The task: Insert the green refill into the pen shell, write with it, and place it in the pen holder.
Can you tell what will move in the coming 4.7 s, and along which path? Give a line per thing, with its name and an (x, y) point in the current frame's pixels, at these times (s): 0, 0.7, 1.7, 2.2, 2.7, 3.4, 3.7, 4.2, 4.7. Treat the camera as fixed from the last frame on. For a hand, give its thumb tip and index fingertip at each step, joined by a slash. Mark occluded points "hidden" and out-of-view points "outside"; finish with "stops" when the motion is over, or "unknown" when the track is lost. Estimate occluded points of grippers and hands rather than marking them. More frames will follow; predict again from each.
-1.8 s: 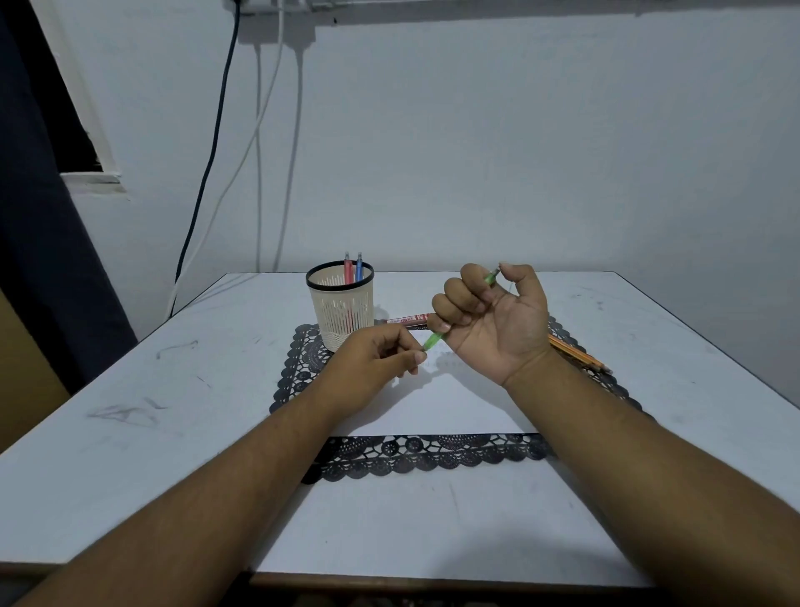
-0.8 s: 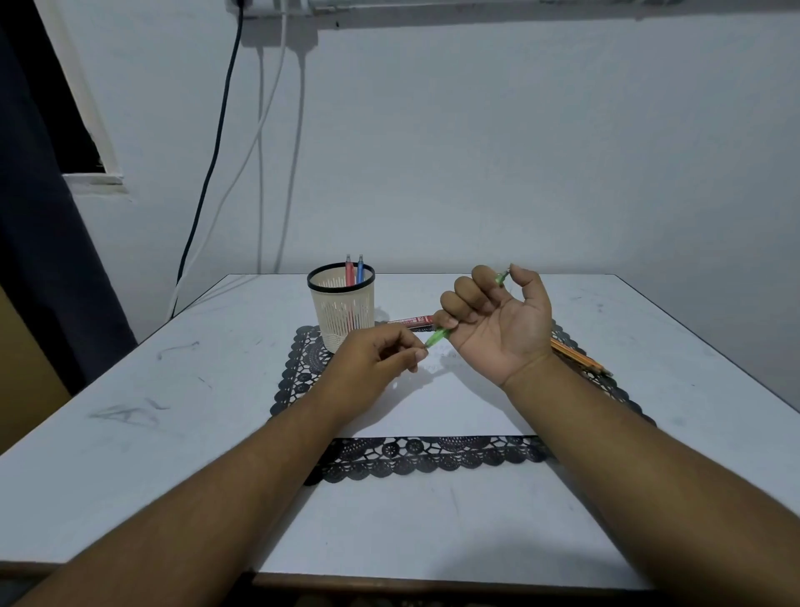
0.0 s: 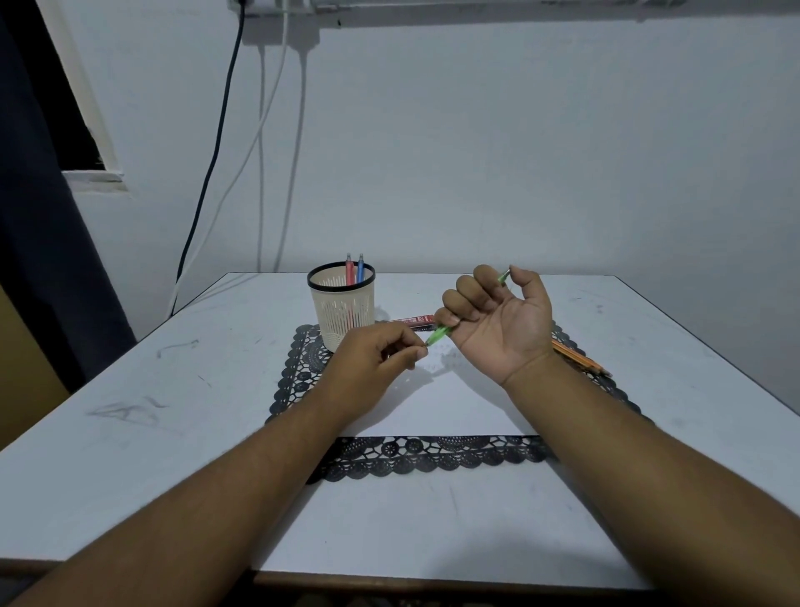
green mechanical pencil: (468, 309) (521, 267) (536, 333) (530, 330) (531, 328) (539, 326) (535, 328) (534, 328) (544, 326)
left hand: (421, 349)/(421, 356) (389, 328)/(402, 322) (429, 390)/(423, 353) (430, 396)/(423, 355) stops
right hand: (500, 273)/(498, 300) (526, 248)/(512, 264) (501, 364)/(499, 360) (502, 361)/(507, 356) (500, 358)/(509, 358) (507, 355)/(518, 354) (504, 354)/(514, 356) (505, 356)/(515, 357) (518, 354)/(527, 353)

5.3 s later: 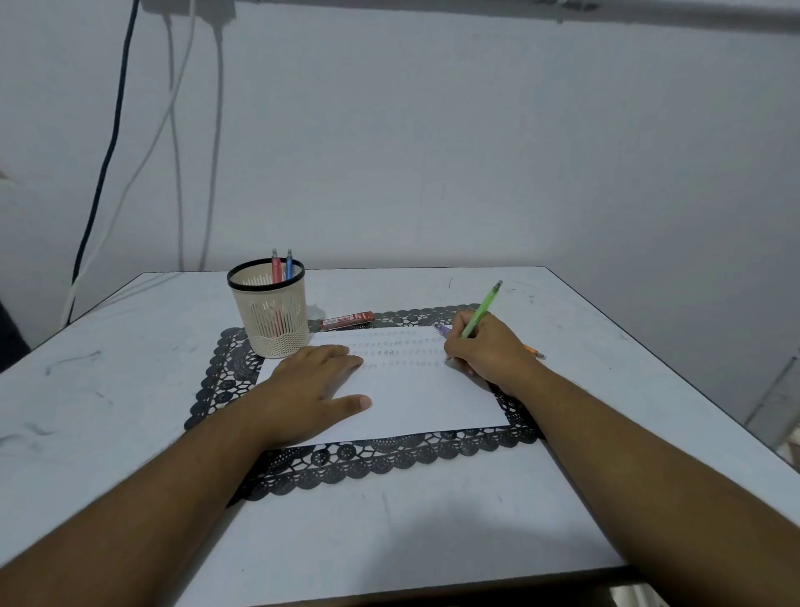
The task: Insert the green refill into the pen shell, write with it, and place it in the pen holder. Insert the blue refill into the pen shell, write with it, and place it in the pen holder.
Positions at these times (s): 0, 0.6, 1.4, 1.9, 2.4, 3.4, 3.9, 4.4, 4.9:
green mechanical pencil: (475, 319) (473, 320) (479, 320) (477, 320) (520, 294) (281, 235) (291, 270) stops
left hand: (372, 397)/(362, 357) (371, 398)/(361, 356) (373, 397)/(362, 356) (370, 397)/(361, 355) (343, 334)/(344, 312) (293, 328)/(247, 290) (292, 327)/(245, 290) (336, 332)/(313, 360) (341, 371)/(315, 391)
right hand: (449, 348)/(458, 348) (446, 351)/(458, 351) (458, 349)/(466, 348) (455, 352)/(463, 351) (492, 301)/(485, 310) (277, 220)/(269, 184) (293, 228)/(287, 212) (375, 352)/(396, 366) (422, 329)/(428, 334)

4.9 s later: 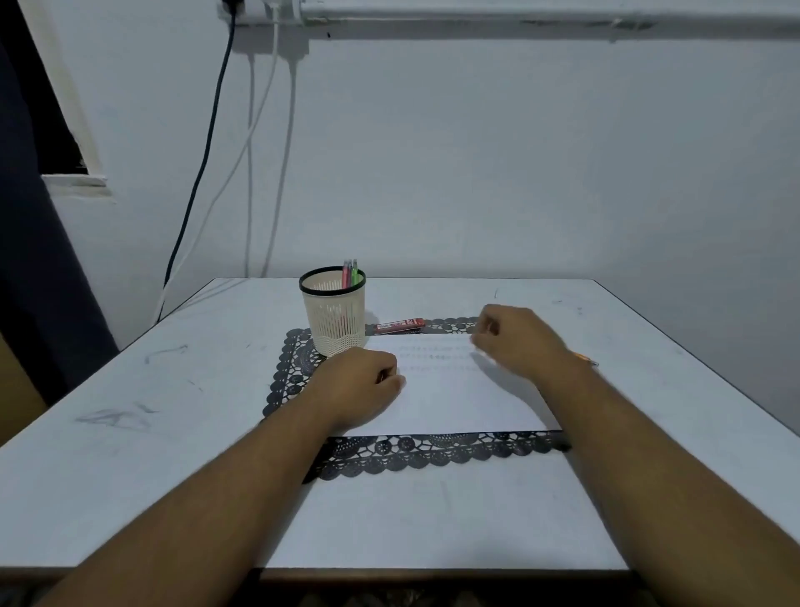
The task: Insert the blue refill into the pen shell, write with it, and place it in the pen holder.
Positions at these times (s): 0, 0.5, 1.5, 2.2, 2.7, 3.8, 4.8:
blue mechanical pencil: (529, 359) (516, 354) (401, 374) (388, 376) (398, 378) stops
left hand: (400, 371)/(377, 388) (402, 372)/(378, 388) (397, 372)/(398, 373) (392, 370)/(395, 374) (398, 374)/(402, 376) stops
right hand: (474, 336)/(481, 340) (522, 362)/(538, 360) (454, 373)/(452, 376) (449, 366)/(449, 369) (438, 357)/(432, 363) (438, 377)/(441, 379) (449, 376)/(450, 379)

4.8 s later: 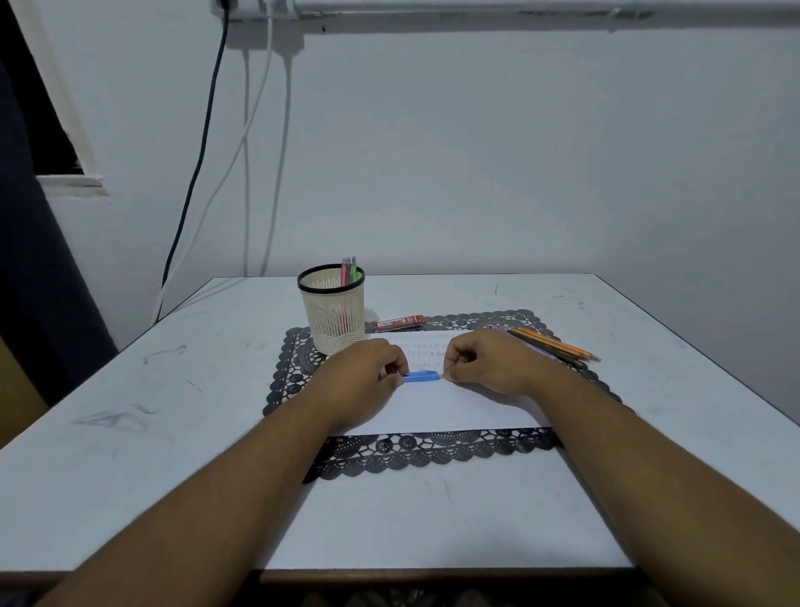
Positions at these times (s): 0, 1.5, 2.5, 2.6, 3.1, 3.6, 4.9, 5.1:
left hand: (401, 372)/(405, 374) (397, 370)/(399, 369) (402, 368)/(399, 368) (403, 368)/(399, 367) (408, 372)/(402, 370) (407, 374)/(403, 366) (395, 333)/(401, 330) (394, 331)/(401, 327)
right hand: (449, 373)/(450, 376) (449, 355)/(444, 361) (409, 314)/(407, 317) (413, 313)/(411, 319) (422, 326)/(419, 326) (421, 331)/(420, 331) (410, 320)/(406, 306) (412, 313)/(407, 314)

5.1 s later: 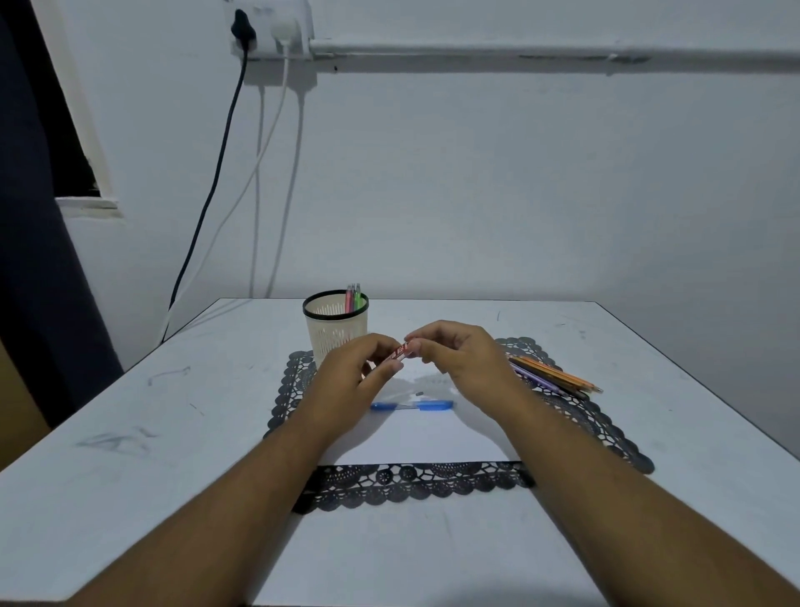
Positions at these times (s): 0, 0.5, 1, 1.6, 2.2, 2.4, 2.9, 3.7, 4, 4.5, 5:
red lead refill case: (400, 353) (398, 348) (398, 337) (393, 332) (402, 339) (404, 349) (400, 354) (389, 338) (387, 338) (385, 343) (391, 350)
left hand: (397, 360)/(404, 355) (395, 356)/(395, 341) (396, 336)/(396, 320) (384, 328)/(389, 316) (392, 354)/(393, 336) (397, 368)/(399, 352) (395, 381)/(399, 348) (400, 373)/(393, 347) (397, 375)/(385, 317) (399, 379)/(381, 313) (399, 385)/(397, 321)
right hand: (415, 343)/(410, 343) (416, 349)/(413, 355) (413, 355)/(408, 355) (417, 345)/(404, 350) (430, 340)/(425, 340) (439, 335)/(433, 338) (431, 325)/(435, 329) (461, 314)/(458, 313) (448, 330)/(440, 321) (439, 336)/(440, 321) (432, 347)/(418, 340)

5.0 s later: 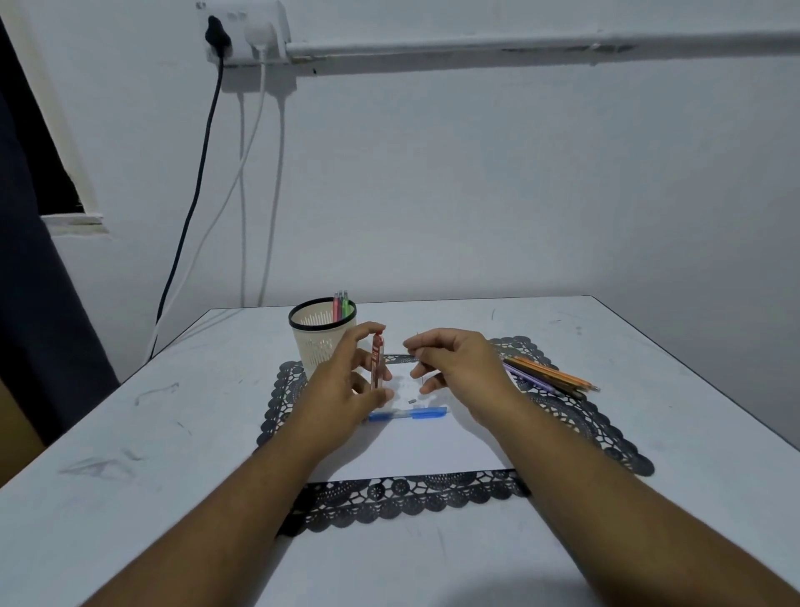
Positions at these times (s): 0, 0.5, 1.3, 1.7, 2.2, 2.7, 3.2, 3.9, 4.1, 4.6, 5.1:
blue mechanical pencil: (402, 414) (402, 414) (404, 412) (403, 413) (392, 382) stops
red lead refill case: (376, 359) (387, 369) (405, 343) (406, 358) stops
left hand: (389, 393)/(383, 328) (387, 388)/(394, 321) (402, 415)/(398, 401) (388, 409)/(396, 409) (379, 384)/(386, 384) stops
right hand: (421, 352)/(407, 346) (413, 351)/(408, 357) (428, 334)/(429, 339) (451, 347)/(447, 337) (458, 335)/(462, 321) (453, 334)/(457, 321) (456, 326)/(462, 315) (453, 327)/(459, 316) (451, 328)/(461, 314) (456, 328)/(471, 311) (443, 335)/(456, 320)

